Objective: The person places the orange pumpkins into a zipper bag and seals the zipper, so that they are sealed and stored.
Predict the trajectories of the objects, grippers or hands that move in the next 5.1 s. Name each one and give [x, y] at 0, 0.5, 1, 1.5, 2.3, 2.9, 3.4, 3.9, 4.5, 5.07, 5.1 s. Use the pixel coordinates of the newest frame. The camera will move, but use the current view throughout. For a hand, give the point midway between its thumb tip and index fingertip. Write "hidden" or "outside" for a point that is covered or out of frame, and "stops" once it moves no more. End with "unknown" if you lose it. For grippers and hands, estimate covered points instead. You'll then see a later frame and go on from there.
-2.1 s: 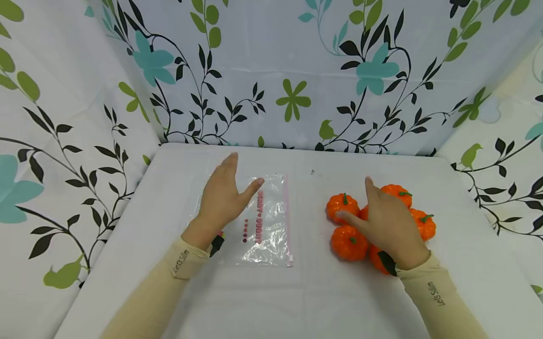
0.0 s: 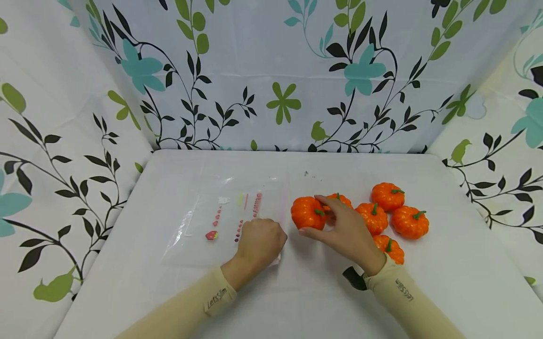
clear zipper bag with red print: [229, 221] [226, 218] [234, 212] [241, 211] [240, 215] [238, 215] [235, 216] [230, 212] [227, 210] stops
small orange pumpkin: [308, 214] [290, 216] [286, 225] [279, 229] [267, 225] [240, 227] [233, 229] [228, 226] [221, 223] stops
left hand: [270, 237] [266, 228] [270, 220] [276, 227] [277, 226] [277, 223] [275, 223] [268, 219] [265, 215] stops
right hand: [303, 214] [286, 214] [278, 223] [264, 231] [288, 230] [274, 236] [270, 233] [343, 202] [388, 218] [375, 249] [375, 250]

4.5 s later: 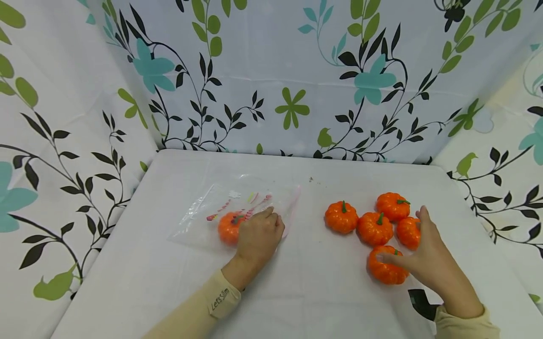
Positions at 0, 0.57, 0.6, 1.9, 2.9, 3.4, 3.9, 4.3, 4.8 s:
small orange pumpkin: [233, 228] [233, 228] [233, 228] [233, 228] [233, 228] [233, 228] [220, 226] [208, 219] [208, 220]
small orange pumpkin: [388, 265] [386, 263] [386, 263] [291, 225] [265, 225] [253, 224] [250, 224] [239, 228] [239, 225]
right hand: [396, 228] [381, 259] [381, 260] [284, 224] [264, 225] [281, 218] [273, 225] [269, 232] [290, 219]

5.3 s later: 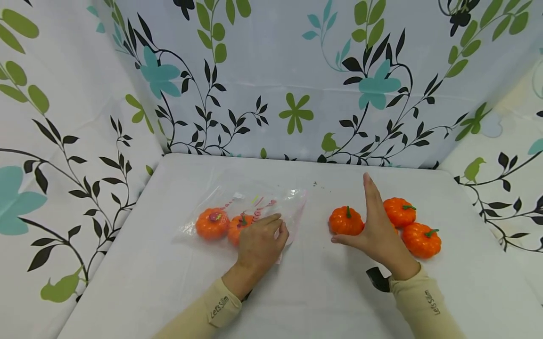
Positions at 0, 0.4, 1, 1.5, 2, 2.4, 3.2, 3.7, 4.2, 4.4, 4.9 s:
small orange pumpkin: [345, 222] [345, 222] [343, 222] [322, 222] [298, 223] [290, 225] [273, 214] [271, 209] [266, 205] [256, 202] [250, 202]
right hand: [343, 206] [345, 215] [343, 224] [320, 222] [295, 223] [283, 225] [269, 211] [288, 217] [283, 218] [271, 214] [280, 220]

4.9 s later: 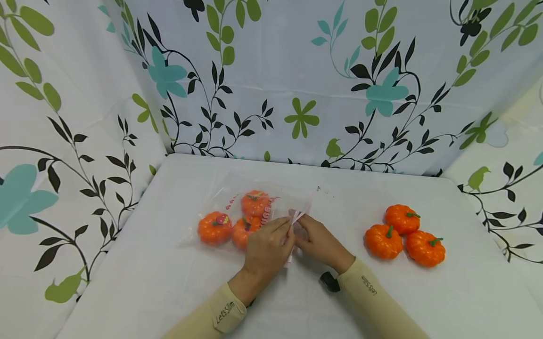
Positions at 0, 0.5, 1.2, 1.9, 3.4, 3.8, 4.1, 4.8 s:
small orange pumpkin: [256, 205] [256, 205] [256, 205] [256, 205] [256, 205] [256, 205] [256, 205] [243, 202]
small orange pumpkin: [384, 242] [384, 242] [383, 241] [347, 236] [278, 219] [278, 218] [278, 218] [272, 208]
right hand: [284, 224] [358, 218] [379, 240] [346, 235] [275, 218] [288, 222] [297, 230] [285, 225]

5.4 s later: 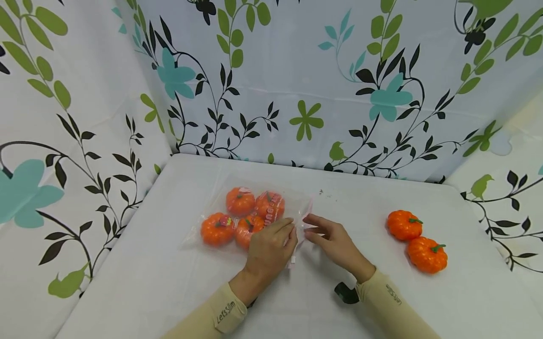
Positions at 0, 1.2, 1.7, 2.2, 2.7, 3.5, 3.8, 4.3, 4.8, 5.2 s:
small orange pumpkin: [427, 255] [427, 255] [423, 254] [382, 245] [329, 230] [294, 221] [289, 221] [286, 222] [286, 223] [285, 214]
right hand: [300, 224] [428, 242] [420, 251] [379, 243] [325, 228] [290, 222] [284, 216] [288, 219] [299, 231] [292, 228]

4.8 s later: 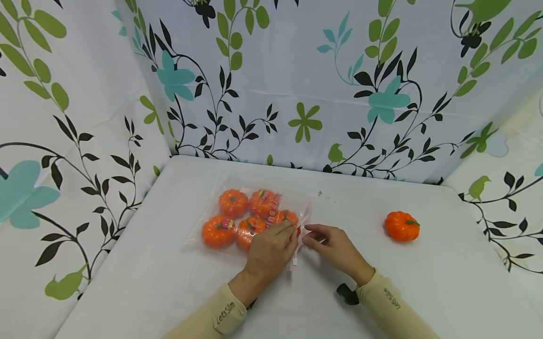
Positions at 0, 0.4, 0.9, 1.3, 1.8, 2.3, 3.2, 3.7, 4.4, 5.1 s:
small orange pumpkin: [285, 224] [284, 215] stops
small orange pumpkin: [401, 226] [401, 226] [401, 226] [401, 226] [401, 226] [401, 225] [346, 224] [310, 234] [297, 237] [294, 236]
right hand: [299, 233] [291, 230] [293, 225] [333, 213] [393, 209] [396, 225] [339, 223] [299, 232] [286, 232] [300, 240]

